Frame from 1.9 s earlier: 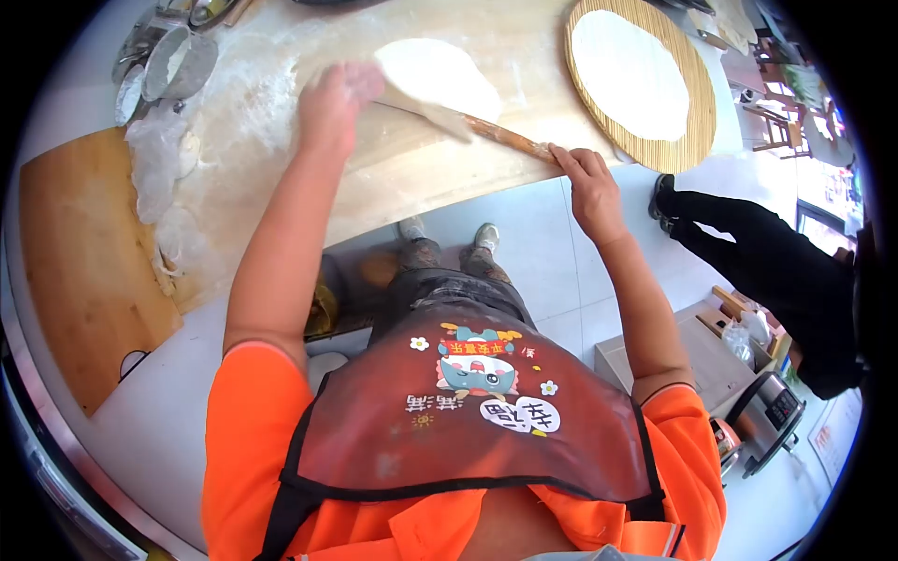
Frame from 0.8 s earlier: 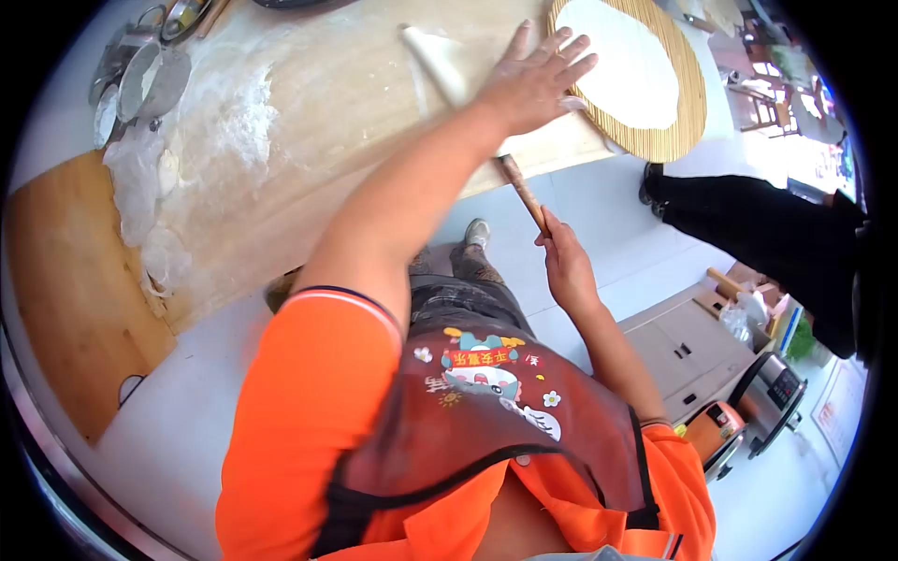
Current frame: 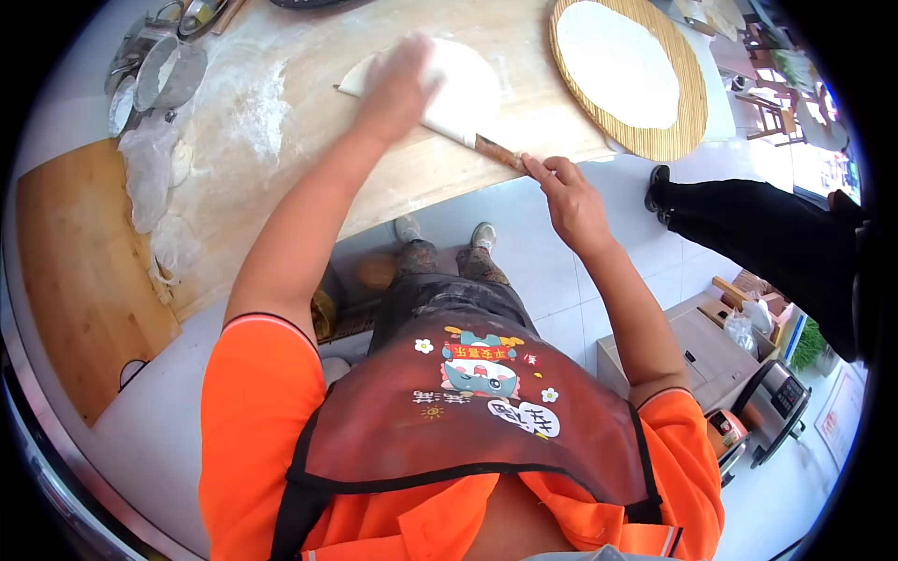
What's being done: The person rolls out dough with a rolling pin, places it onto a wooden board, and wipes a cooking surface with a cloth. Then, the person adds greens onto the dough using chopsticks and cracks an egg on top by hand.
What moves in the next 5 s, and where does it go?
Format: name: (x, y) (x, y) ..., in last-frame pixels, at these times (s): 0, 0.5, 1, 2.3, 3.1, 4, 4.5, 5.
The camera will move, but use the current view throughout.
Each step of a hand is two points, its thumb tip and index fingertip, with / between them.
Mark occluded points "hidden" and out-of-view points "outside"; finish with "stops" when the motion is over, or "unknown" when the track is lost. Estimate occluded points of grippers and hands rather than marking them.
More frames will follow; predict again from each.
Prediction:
wooden rolling pin: (452, 132) (450, 116) (477, 133) (452, 133) (436, 145) (417, 183) (492, 149) (530, 137)
thin round dough sheet: (438, 87) (439, 82) (451, 86) (438, 95) (453, 91) (430, 105) (419, 102) (436, 81)
left hand: (428, 91)/(428, 67) (431, 56)/(423, 23) (558, 110)/(572, 70) (438, 95)/(436, 57) (445, 145)/(449, 96) (343, 185)/(324, 158) (348, 127)/(322, 127) (328, 60)/(362, 48)
right hand: (554, 188)/(530, 161) (537, 183)/(518, 150) (524, 255)/(519, 217) (547, 205)/(526, 173) (475, 250)/(471, 222) (504, 249)/(489, 212) (507, 232)/(502, 216) (549, 209)/(520, 206)

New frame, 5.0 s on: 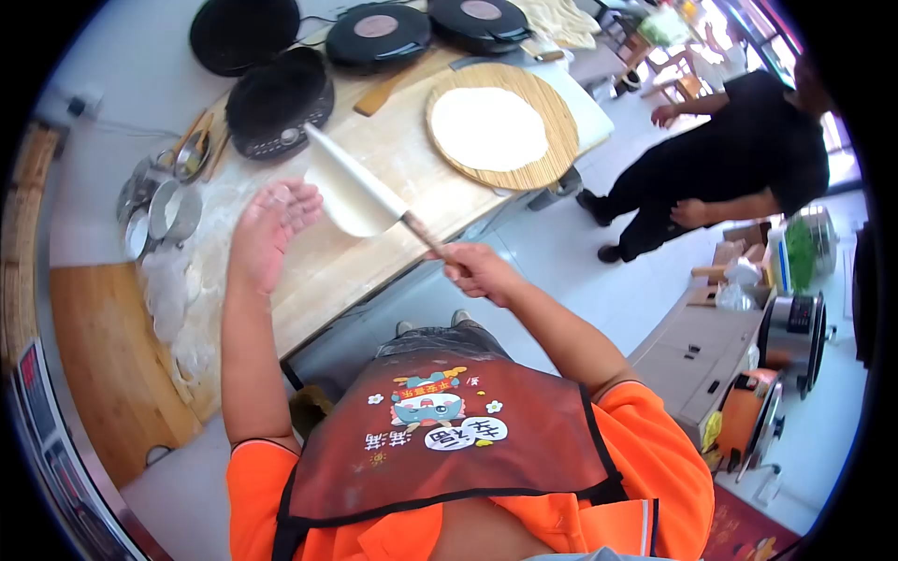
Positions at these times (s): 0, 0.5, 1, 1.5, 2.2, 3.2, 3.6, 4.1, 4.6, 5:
wooden rolling pin: (390, 203) (390, 275) (411, 277) (417, 240) (427, 210) (410, 213) stops
thin round dough sheet: (351, 194) (373, 213) (367, 192) stops
round bamboo tray: (501, 126) (501, 126) (501, 126) (501, 126) (501, 126) (517, 127) (519, 151) (547, 222) (576, 268) (549, 283)
thin round dough sheet: (488, 128) (488, 128) (488, 128) (488, 128) (488, 128) (504, 126) (515, 157) (540, 233) (571, 281) (541, 299)
left hand: (284, 192)/(300, 184) (384, 324)/(383, 318) (424, 395)/(424, 383) (472, 261)/(479, 261) (436, 188)/(432, 193) (482, 171)/(476, 166) (501, 233)/(487, 223) (544, 314)/(527, 300) (570, 360)/(557, 344) (555, 384)/(545, 366)
right hand: (447, 251)/(430, 258) (466, 247)/(456, 239) (643, 87)/(599, 78) (707, 158)/(677, 134) (729, 118)/(717, 106) (711, 106)/(686, 98) (543, 84)/(533, 74) (509, 165)/(501, 158) (532, 214)/(527, 201) (522, 177)/(509, 156)

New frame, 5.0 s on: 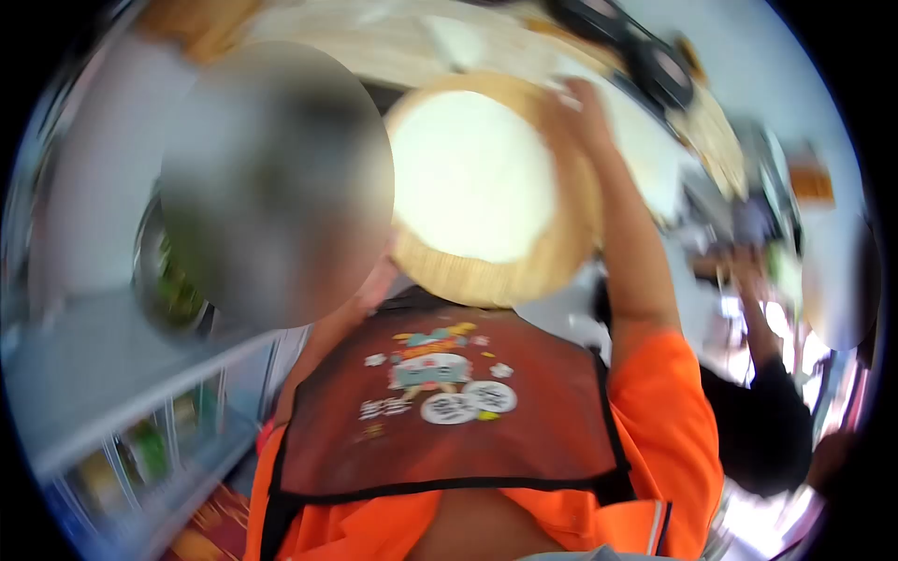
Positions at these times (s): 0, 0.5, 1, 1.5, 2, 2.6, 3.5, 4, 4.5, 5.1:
round bamboo tray: (491, 189) (370, 171) (303, 253) (346, 192) (463, 151) (525, 139) (573, 153) (577, 150) (563, 144) (326, 289)
thin round dough sheet: (471, 175) (345, 176) (279, 271) (315, 201) (433, 149) (500, 133) (555, 144) (561, 141) (547, 134) (313, 310)
pair of long brown chopsticks: hidden hidden hidden hidden hidden hidden (815, 340) (815, 340) (781, 339) outside
left hand: (399, 233)/(413, 222) (349, 265)/(339, 241) (320, 336)/(318, 313) (298, 279)/(312, 256) (378, 227)/(393, 206) (434, 202)/(444, 184) (486, 202)/(489, 182) (491, 198)/(494, 179) (489, 201)/(491, 177) (374, 375)/(353, 359)
right hand: (556, 101)/(565, 92) (443, 61)/(438, 63) (538, 99)/(532, 95) (651, 258)/(645, 249) (704, 306)/(701, 296) (739, 332)/(736, 323) (775, 346)/(791, 368) (762, 363)/(757, 374) (802, 333)/(791, 331) outside

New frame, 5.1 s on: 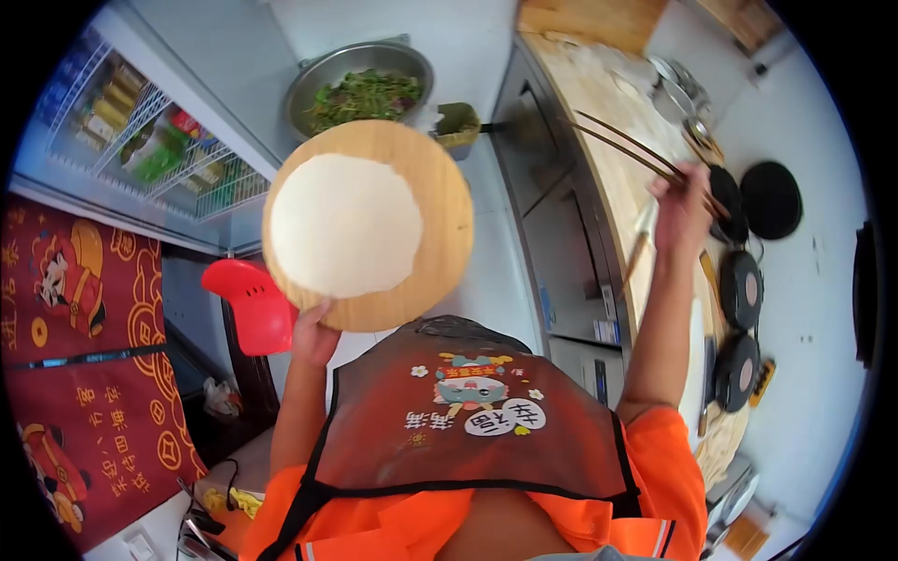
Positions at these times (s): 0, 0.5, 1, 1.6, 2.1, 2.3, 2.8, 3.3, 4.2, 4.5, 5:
round bamboo tray: (368, 224) (286, 237) (318, 229) (337, 220) (338, 207) (335, 201) (335, 178) (347, 138) (345, 113) (346, 109) (350, 106)
thin round dough sheet: (345, 224) (269, 251) (306, 249) (329, 240) (330, 227) (326, 220) (325, 195) (336, 151) (333, 125) (335, 121) (338, 118)
pair of long brown chopsticks: (652, 164) (342, 84) (351, 39) (341, 68) (341, 70) (341, 63) (347, 27) (330, 1) (336, 2) (337, 24) (329, 24)
clump of leafy greens: hidden hidden hidden hidden hidden (322, 97) (319, 74) (296, 55) (328, 96) (332, 106) (336, 106)
left hand: (325, 305)/(326, 281) (290, 307)/(287, 298) (348, 288)/(342, 286) (385, 264)/(371, 270) (393, 246)/(378, 255) (388, 239)/(372, 248) (381, 218)/(365, 226) (384, 176)/(372, 180) (380, 146)/(363, 152) (383, 147)/(366, 151) (390, 144)/(371, 149)
right hand: (690, 156)/(664, 149) (354, 94)/(348, 95) (364, 35)/(359, 41) (342, 72)/(339, 81) (348, 70)/(343, 79) (351, 61)/(344, 70) (350, 28)/(343, 37) (328, 5)/(321, 14) (320, 6)/(314, 23) (326, 19)/(321, 36) (325, 20)/(317, 35)

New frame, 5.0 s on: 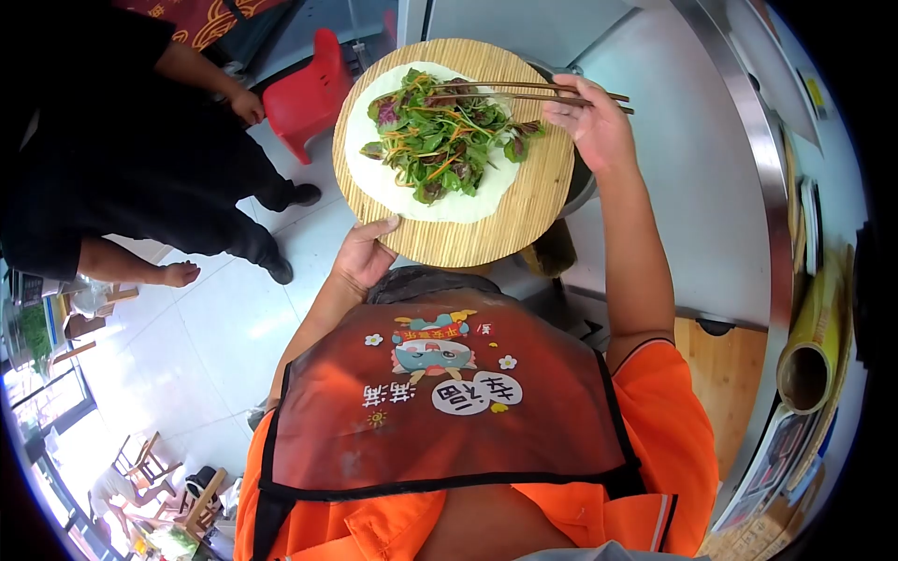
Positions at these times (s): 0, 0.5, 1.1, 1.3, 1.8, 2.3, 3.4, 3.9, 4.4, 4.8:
round bamboo tray: (453, 151) (454, 148) (448, 145) (388, 149) (353, 163) (366, 156) (385, 146) (386, 147) (415, 143) (432, 136)
thin round dough sheet: (432, 142) (430, 141) (421, 141) (359, 149) (325, 166) (340, 157) (361, 145) (360, 145) (399, 134) (416, 126)
pair of long brown chopsticks: (533, 93) (584, 128) (569, 159) (612, 155) (580, 147) (569, 141) (605, 132) (635, 119) (505, 57) (508, 88)
clump of leafy greens: (439, 136) (435, 130) (421, 130) (358, 137) (323, 154) (338, 145) (361, 134) (361, 132) (409, 133) (411, 121)
small clump of leafy greens: hidden hidden hidden hidden hidden (533, 142) (539, 116) (568, 86) (381, 91) hidden
left hand: (396, 220)/(402, 193) (401, 219)/(405, 192) (392, 220)/(392, 193) (343, 230)/(340, 204) (316, 245)/(315, 224) (325, 235)/(323, 214) (344, 219)/(344, 197) (344, 221)/(344, 197) (379, 202)/(385, 183) (393, 194)/(399, 173)
right hand: (579, 85)/(554, 80) (622, 170)/(614, 149) (614, 199)/(606, 188) (618, 151)/(606, 142) (601, 138)/(589, 135) (586, 136)/(575, 137) (634, 135)/(622, 131) (657, 123)/(646, 118) (529, 36)/(508, 42) (557, 72)/(531, 71)

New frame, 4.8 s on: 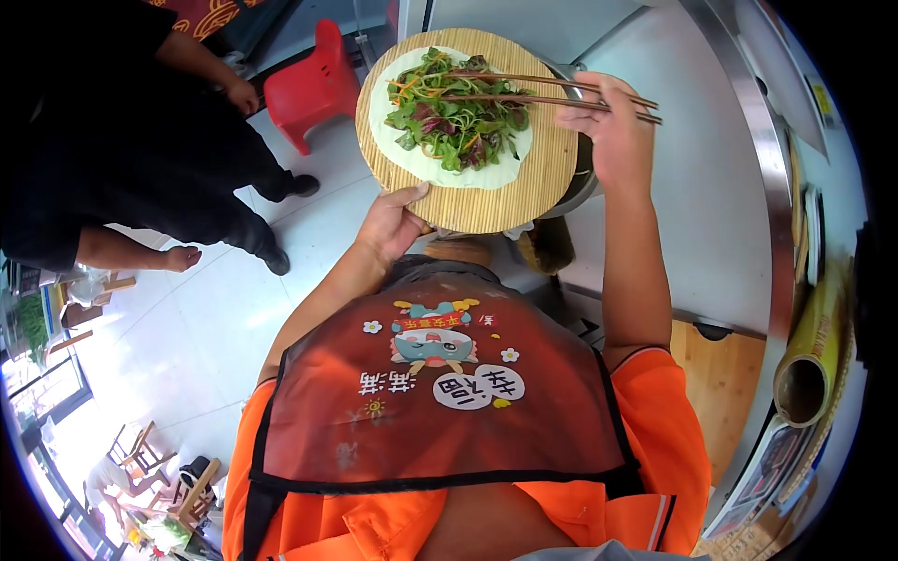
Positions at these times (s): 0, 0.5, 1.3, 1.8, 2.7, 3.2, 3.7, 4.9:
pair of long brown chopsticks: (553, 93) (545, 124) (569, 84) (534, 70) (604, 130) (590, 122) (560, 77) (553, 160)
right hand: (602, 83)/(575, 78) (580, 114)/(556, 113) (622, 87)/(600, 82) (577, 62)/(555, 60) (645, 144)/(624, 132) (634, 121)/(610, 116) (603, 77)/(581, 72) (607, 148)/(585, 146)

